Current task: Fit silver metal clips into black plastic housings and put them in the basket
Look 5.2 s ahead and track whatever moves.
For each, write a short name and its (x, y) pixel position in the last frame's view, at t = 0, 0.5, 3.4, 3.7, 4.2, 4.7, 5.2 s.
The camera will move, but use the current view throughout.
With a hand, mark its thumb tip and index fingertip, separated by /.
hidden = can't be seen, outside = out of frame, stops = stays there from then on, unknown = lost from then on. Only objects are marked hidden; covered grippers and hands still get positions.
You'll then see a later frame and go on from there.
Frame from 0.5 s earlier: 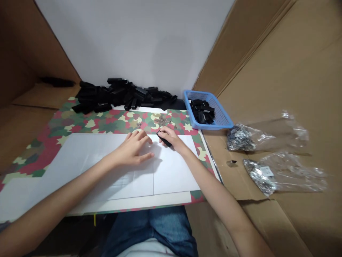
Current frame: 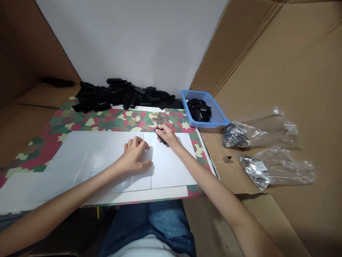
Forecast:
left hand: (150, 161)/(147, 151) (150, 151)/(148, 150) (156, 134)/(150, 135) (157, 134)/(150, 135) (158, 135)/(151, 135) (158, 135)/(152, 135) (160, 137)/(156, 133)
right hand: (156, 130)/(159, 133) (155, 131)/(159, 134) (165, 126)/(159, 132) stops

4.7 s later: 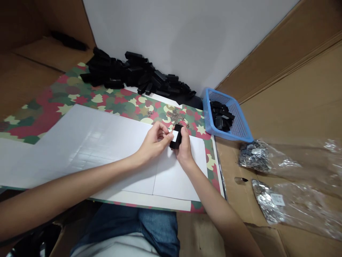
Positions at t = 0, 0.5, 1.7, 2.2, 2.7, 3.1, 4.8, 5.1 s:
clear plastic bag of metal clips: (267, 158) (267, 158) (267, 158) (267, 158) (267, 158) (279, 156) (199, 208) (203, 182)
left hand: (175, 135)/(167, 134) (177, 139)/(173, 132) (172, 131)/(169, 127) (173, 140)/(173, 138) (179, 142)/(176, 144) (207, 137)/(194, 139) (190, 175)/(190, 178) unknown

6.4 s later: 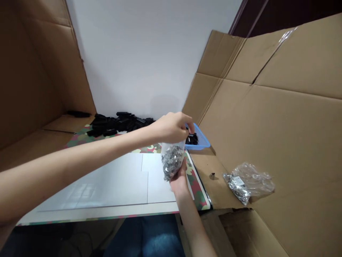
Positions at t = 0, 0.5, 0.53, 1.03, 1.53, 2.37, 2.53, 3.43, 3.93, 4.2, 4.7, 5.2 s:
clear plastic bag of metal clips: (173, 157) (170, 142) (170, 141) (158, 138) (155, 138) (154, 137) (154, 138) (155, 136) (157, 137) (163, 137) (163, 143) (178, 142)
left hand: (183, 133)/(195, 135) (166, 111)/(171, 111) (163, 110)/(167, 110) (135, 122)/(138, 121) (130, 126)/(133, 126) (127, 130)/(130, 128) (127, 130)/(130, 129) (128, 126)/(130, 125) (131, 127)/(133, 126) (148, 117)/(149, 117) (195, 107)/(196, 96) (197, 119)/(193, 123)
right hand: (184, 157)/(174, 154) (182, 141)/(173, 142) (182, 140)/(173, 141) (169, 132)/(170, 134) (166, 131)/(168, 133) (163, 129)/(168, 133) (163, 129)/(167, 133) (165, 126)/(170, 131) (166, 128)/(171, 132) (176, 129)/(174, 134) (162, 145)/(156, 147) (172, 151)/(170, 152)

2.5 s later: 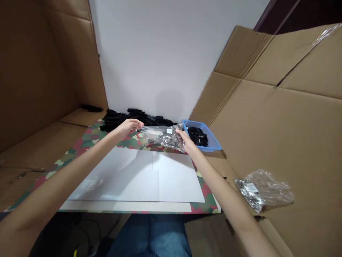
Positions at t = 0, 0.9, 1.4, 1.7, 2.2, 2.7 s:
clear plastic bag of metal clips: (166, 137) (167, 135) (169, 136) (175, 137) (177, 143) (196, 143)
left hand: (141, 127)/(143, 126) (142, 124)/(144, 122) (145, 124)/(147, 123) (163, 115)/(164, 115) (221, 109)/(220, 97) (218, 122)/(214, 125)
right hand: (176, 129)/(180, 133) (178, 126)/(183, 131) (180, 128)/(184, 132) (190, 130)/(187, 134) (176, 145)/(169, 146) (186, 152)/(183, 153)

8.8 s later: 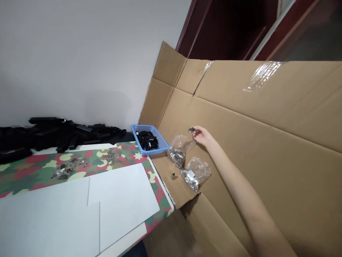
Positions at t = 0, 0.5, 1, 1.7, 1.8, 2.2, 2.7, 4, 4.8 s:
small clump of metal clips: (192, 130) (200, 126) (198, 129) (184, 137) (184, 137) hidden hidden hidden hidden
black plastic housing: hidden hidden hidden hidden hidden hidden hidden outside (91, 171)
right hand: (195, 123)/(192, 123) (203, 120)/(201, 123) (199, 127)/(201, 127) (184, 138)/(185, 135) (183, 137)/(185, 135) (185, 139)/(188, 139) (173, 131)/(174, 133) (120, 163)/(119, 168) (110, 167)/(112, 162)

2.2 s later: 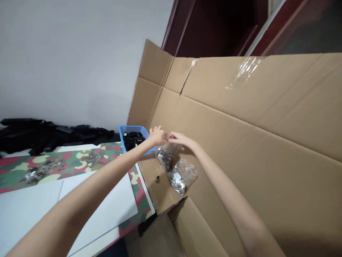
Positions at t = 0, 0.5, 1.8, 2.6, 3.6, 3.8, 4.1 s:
black plastic housing: hidden hidden outside (60, 175) (44, 194) stops
left hand: (167, 139)/(164, 136) (111, 146)/(111, 138) outside (50, 178)/(50, 181) (58, 177)/(68, 181) (61, 177)/(68, 183) (61, 178)/(69, 184)
right hand: (169, 140)/(172, 140) (154, 132)/(155, 134) (97, 166)/(95, 171) (89, 170)/(93, 165) (80, 175)/(80, 181) (76, 177)/(77, 183) (73, 180)/(75, 186)

